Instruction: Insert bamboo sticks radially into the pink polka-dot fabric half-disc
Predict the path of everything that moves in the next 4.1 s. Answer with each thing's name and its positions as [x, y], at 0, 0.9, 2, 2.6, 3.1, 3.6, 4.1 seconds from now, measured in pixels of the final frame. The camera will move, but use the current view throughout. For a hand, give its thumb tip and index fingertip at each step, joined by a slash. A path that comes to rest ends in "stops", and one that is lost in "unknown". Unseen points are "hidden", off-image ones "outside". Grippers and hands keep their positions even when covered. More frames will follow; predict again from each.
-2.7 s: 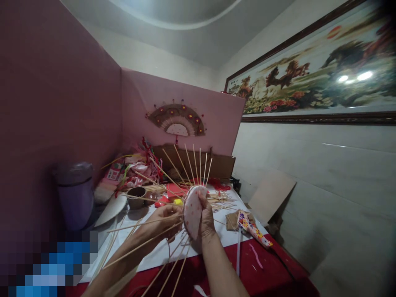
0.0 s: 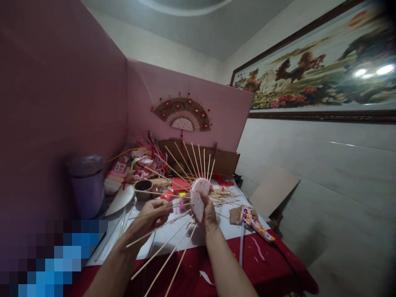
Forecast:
pink polka-dot half-disc with bamboo spokes: [199, 199] [206, 194] hidden [206, 195] [202, 195] stops
thin jute twine: [176, 211] [174, 216] [186, 229] [186, 231] [185, 222] [183, 224] [183, 225]
left hand: [173, 203]/[170, 214] [154, 226]/[152, 221] [180, 229]/[183, 231] [195, 209]/[199, 214] [191, 205]/[191, 205] [190, 208]/[191, 203] [192, 211]/[192, 206]
right hand: [199, 191]/[193, 189] [206, 189]/[201, 187] unknown

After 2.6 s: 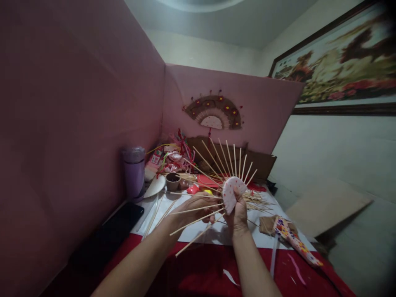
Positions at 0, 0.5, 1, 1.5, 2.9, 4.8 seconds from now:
thin jute twine: [212, 223] [210, 215] [208, 216] [208, 217] [204, 204] [195, 214]
left hand: [222, 204]/[224, 210] [217, 199]/[216, 200] [215, 202]/[216, 198] [218, 205]/[217, 200] [193, 203]/[189, 205] [169, 230]/[174, 223]

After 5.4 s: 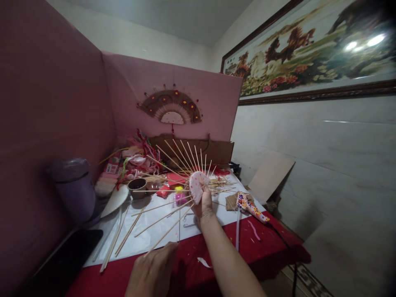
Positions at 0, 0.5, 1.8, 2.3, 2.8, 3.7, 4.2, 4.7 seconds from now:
thin jute twine: [179, 226] [189, 222] [188, 212] [187, 215] stops
left hand: [167, 258]/[179, 250] [178, 244]/[187, 235] [190, 212]/[186, 207] [190, 213]/[190, 214] [191, 217]/[189, 217] stops
right hand: [200, 181]/[193, 179] [199, 181]/[194, 180] [196, 180]/[188, 180] [195, 179]/[187, 180] [195, 179]/[186, 180] [193, 180]/[185, 181] stops

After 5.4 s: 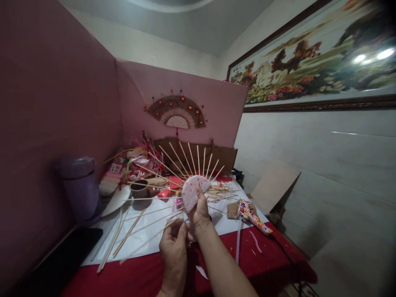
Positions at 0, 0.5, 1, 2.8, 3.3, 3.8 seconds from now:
thin jute twine: [186, 219] [184, 218] [182, 217] [181, 215] [177, 214] [183, 211]
right hand: [197, 184]/[190, 183] [195, 185]/[188, 183] [197, 184]/[190, 182] [199, 183]/[189, 185] [195, 186]/[187, 191] [193, 183]/[183, 191]

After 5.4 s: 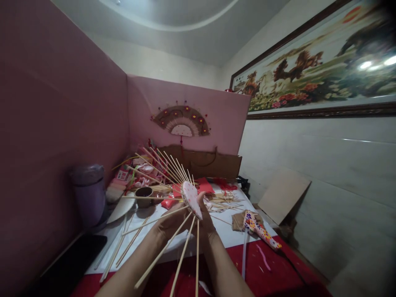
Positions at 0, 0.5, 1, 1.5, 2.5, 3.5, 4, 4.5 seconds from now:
pink polka-dot half-disc with bamboo spokes: [192, 199] [178, 196] [159, 190] [161, 189] [159, 190] [159, 189] [167, 190] [163, 189]
thin jute twine: hidden [177, 268] [180, 256] [183, 245] [182, 244] [187, 241] [196, 248] [210, 245]
left hand: [193, 208]/[198, 208] [179, 195]/[183, 195] [165, 189]/[165, 191] [172, 195]/[168, 192] [172, 196]/[168, 194] [172, 195]/[169, 193] [179, 197]/[178, 196] [176, 197]/[174, 195]

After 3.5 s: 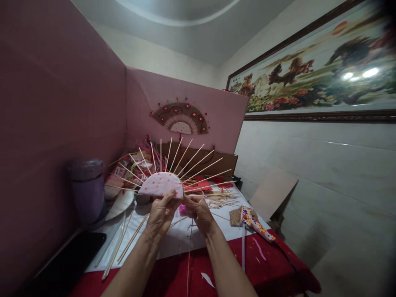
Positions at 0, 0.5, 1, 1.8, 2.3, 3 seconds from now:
pink polka-dot half-disc with bamboo spokes: [162, 185] [170, 186] [166, 185] [165, 185] [175, 187] [175, 189]
thin jute twine: [191, 235] [199, 242] [212, 239] [238, 234] [207, 210] [201, 208]
left hand: [175, 191]/[172, 189] [182, 193]/[181, 192] [180, 193]/[176, 191] [177, 193]/[173, 190] [179, 194]/[179, 190] [181, 196]/[183, 193]
right hand: [185, 197]/[186, 204] [192, 196]/[190, 199] [208, 203]/[212, 209] [239, 209]/[241, 219] [213, 210]/[214, 216] [206, 203]/[208, 208]

